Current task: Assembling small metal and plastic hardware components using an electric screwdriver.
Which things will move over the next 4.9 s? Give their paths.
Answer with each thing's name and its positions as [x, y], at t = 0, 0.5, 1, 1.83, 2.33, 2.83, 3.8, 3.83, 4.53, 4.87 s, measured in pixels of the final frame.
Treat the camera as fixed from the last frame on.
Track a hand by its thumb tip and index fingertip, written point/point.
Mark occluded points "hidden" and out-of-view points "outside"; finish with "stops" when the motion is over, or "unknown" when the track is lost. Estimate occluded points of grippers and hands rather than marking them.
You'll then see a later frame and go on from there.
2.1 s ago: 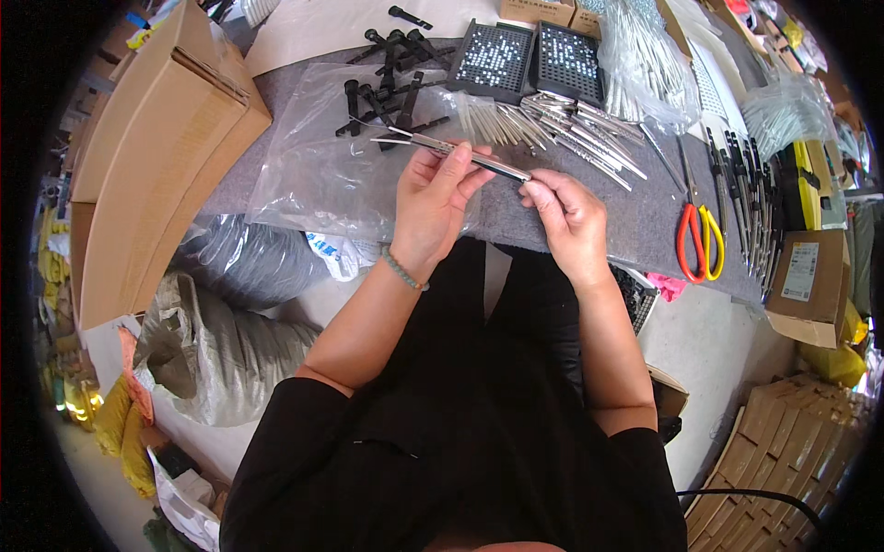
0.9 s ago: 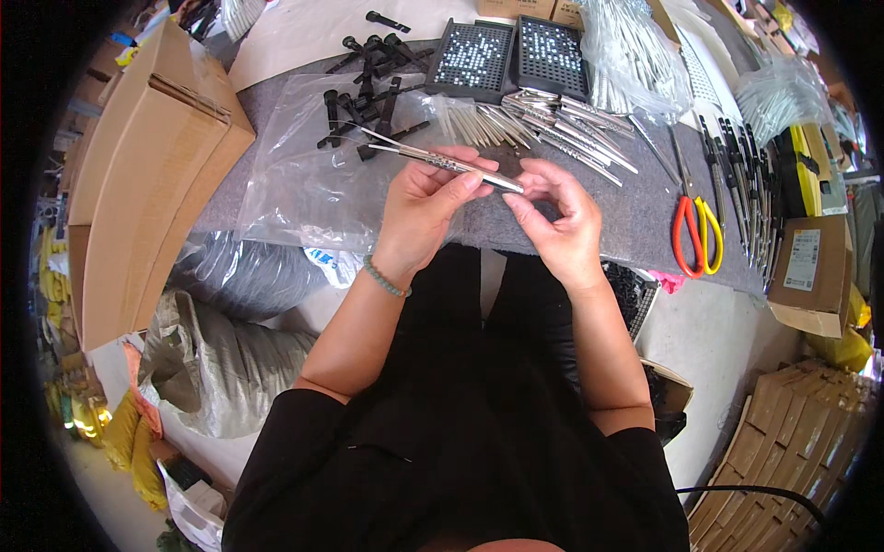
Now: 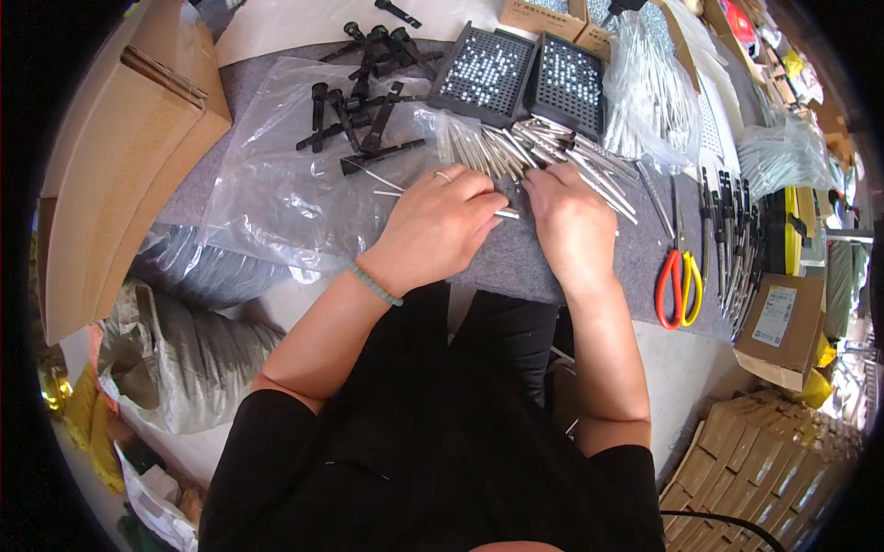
thin silver metal rod: [522, 155] [546, 228] [523, 213] [511, 214] [527, 213] [519, 213] [512, 213] [513, 213] hidden hidden
right hand: [535, 189]/[538, 183] [569, 252]/[574, 248] [525, 226]/[529, 202] [511, 226]/[517, 206] [557, 230]/[551, 211] [529, 223]/[531, 205] [514, 224]/[521, 205] [515, 224]/[522, 205] [582, 234]/[593, 234] [709, 219]/[722, 208]

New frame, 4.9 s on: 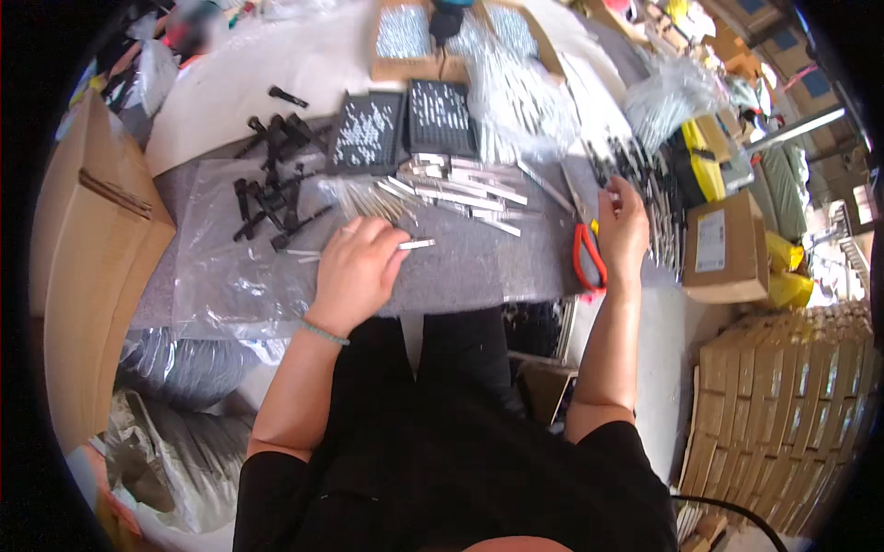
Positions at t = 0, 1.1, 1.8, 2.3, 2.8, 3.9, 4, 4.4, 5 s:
blue electric screwdriver: [447, 11] [484, 45] [434, 50] [435, 61] [509, 134] [497, 145] [492, 145] [496, 138] [514, 40]
right hand: [604, 193]/[614, 179] outside [391, 23]/[394, 43] [399, 19]/[400, 39] [510, 114]/[446, 115] [512, 163]/[424, 151] [505, 172]/[418, 152] [455, 185]/[410, 149] [491, 18]/[483, 30]

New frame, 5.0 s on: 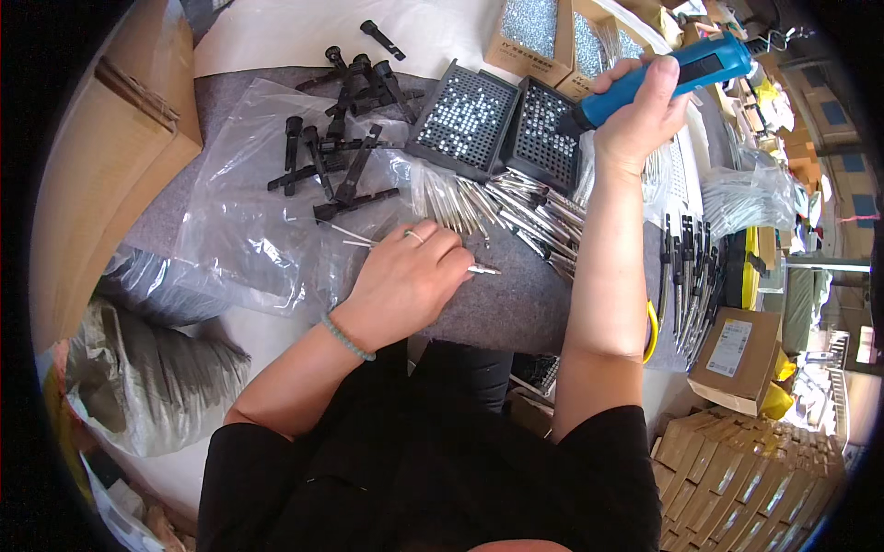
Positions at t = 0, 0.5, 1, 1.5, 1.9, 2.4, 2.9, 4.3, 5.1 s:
silver metal tube assembly with two prongs: [417, 255] [418, 254] [415, 249] [415, 249] [414, 249] [419, 239] [420, 239] [414, 237] [408, 235]
blue electric screwdriver: [658, 83] [638, 71] [629, 149] [600, 175] [635, 190] [612, 211] [603, 206] [589, 187] outside
left hand: [459, 277]/[462, 265] [458, 279]/[460, 267] [466, 250]/[463, 200] [457, 249]/[454, 231] [465, 269]/[462, 250] [461, 261]/[468, 241] [459, 260]/[465, 240] [456, 254]/[461, 239] [310, 139]/[323, 125]
right hand: [670, 60]/[643, 61] [650, 53]/[627, 52] [729, 125]/[623, 77] [709, 157]/[586, 89] [755, 207]/[653, 111] [675, 203]/[590, 142] [669, 209]/[580, 145] [627, 226]/[533, 122] [410, 244]/[416, 219]

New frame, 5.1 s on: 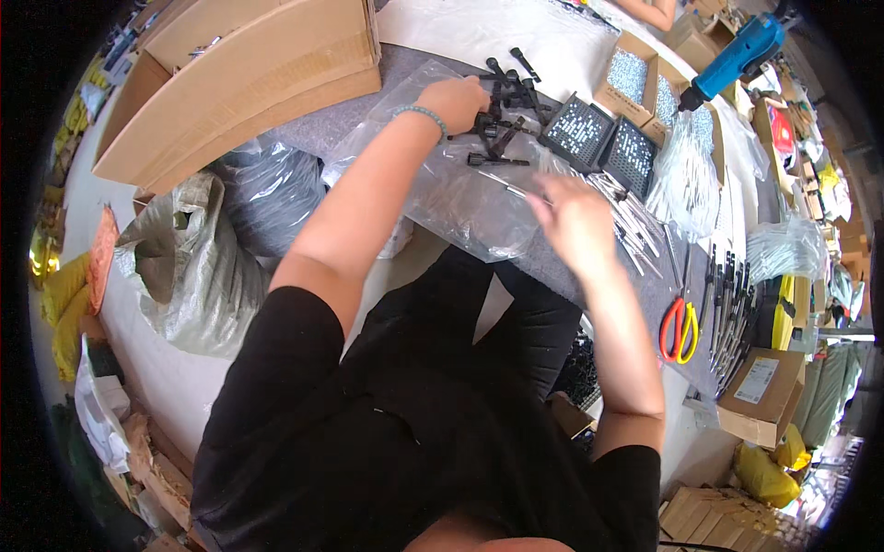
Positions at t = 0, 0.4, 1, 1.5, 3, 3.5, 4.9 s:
silver metal tube assembly with two prongs: [532, 196] [552, 187] [555, 251] [545, 263] [550, 246] stops
black plastic sleeve: [482, 128] [449, 100] [488, 159] [507, 180] [543, 214] stops
left hand: [465, 117]/[476, 112] [457, 116]/[471, 108] [490, 175]/[514, 153] [515, 198]/[539, 171] [537, 229]/[563, 237] [535, 228]/[562, 236] [533, 231]/[560, 230]
right hand: [533, 200]/[542, 185] [555, 206]/[557, 183] [550, 252]/[548, 241] [544, 256]/[526, 256] [554, 268]/[544, 258] [546, 266]/[543, 250] [547, 260]/[566, 243]

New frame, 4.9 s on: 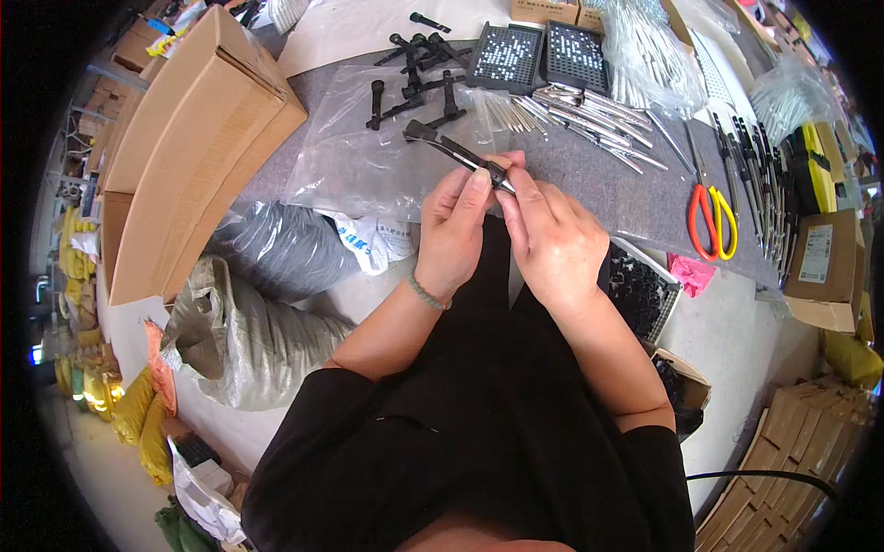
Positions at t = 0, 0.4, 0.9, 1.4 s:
silver metal tube assembly with two prongs: [500, 178] [499, 173] [517, 175] [757, 190]
black plastic sleeve: [464, 153] [455, 144] [479, 144] [749, 148]
left hand: [474, 177]/[506, 162] [470, 167]/[501, 154] [490, 172]/[523, 164] [476, 176]/[481, 141]
right hand: [507, 200]/[517, 173] [507, 200]/[524, 174] [517, 200]/[535, 197] [744, 191]/[760, 179]

